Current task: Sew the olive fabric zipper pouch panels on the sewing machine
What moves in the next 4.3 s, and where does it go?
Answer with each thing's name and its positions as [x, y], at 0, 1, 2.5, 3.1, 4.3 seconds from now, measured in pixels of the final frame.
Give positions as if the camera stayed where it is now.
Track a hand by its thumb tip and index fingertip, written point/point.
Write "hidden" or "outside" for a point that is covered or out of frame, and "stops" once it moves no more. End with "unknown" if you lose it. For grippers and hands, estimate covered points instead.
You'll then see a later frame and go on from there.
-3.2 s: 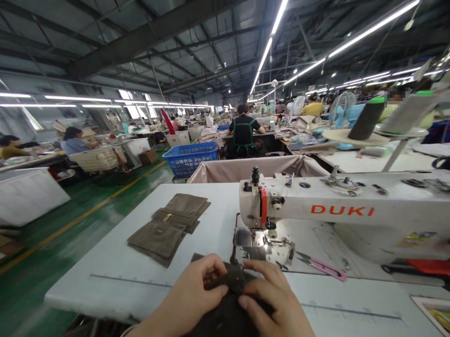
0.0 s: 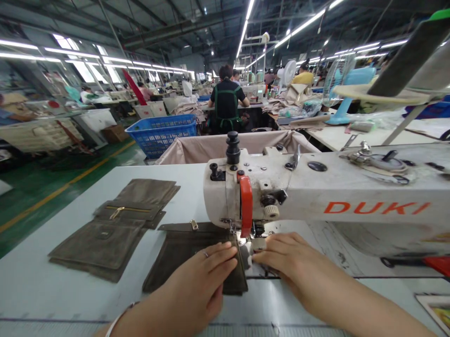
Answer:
olive fabric zipper pouch panel: [191, 257] [188, 257] [192, 244] [191, 233] [193, 231]
left hand: [217, 290]/[240, 263] [232, 290]/[243, 269] [233, 270]/[240, 275] [232, 249]/[238, 257] [227, 249]/[238, 253]
right hand: [275, 269]/[254, 266] [242, 295]/[239, 302] [251, 292]/[239, 289] [253, 273]/[237, 265] [255, 266]/[237, 253]

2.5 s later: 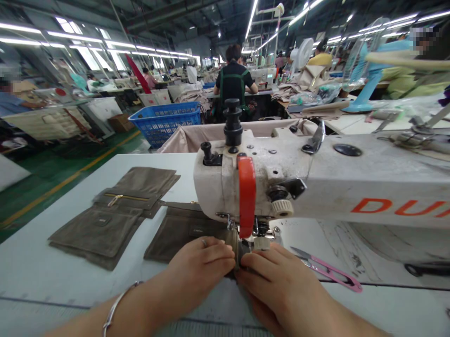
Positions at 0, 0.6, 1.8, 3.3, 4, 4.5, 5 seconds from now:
olive fabric zipper pouch panel: [188, 236] [188, 224] [190, 222] [184, 231] [197, 299] [206, 279] [205, 291]
left hand: [231, 266]/[238, 271] [231, 243]/[237, 251] [225, 242]/[238, 247] [226, 236]/[235, 238] [223, 248]/[234, 259] [234, 283]/[241, 264] outside
right hand: [250, 289]/[237, 285] [253, 270]/[236, 260] [255, 262]/[237, 248] [253, 257]/[236, 242] [241, 280]/[223, 262] [245, 296]/[236, 287] unknown

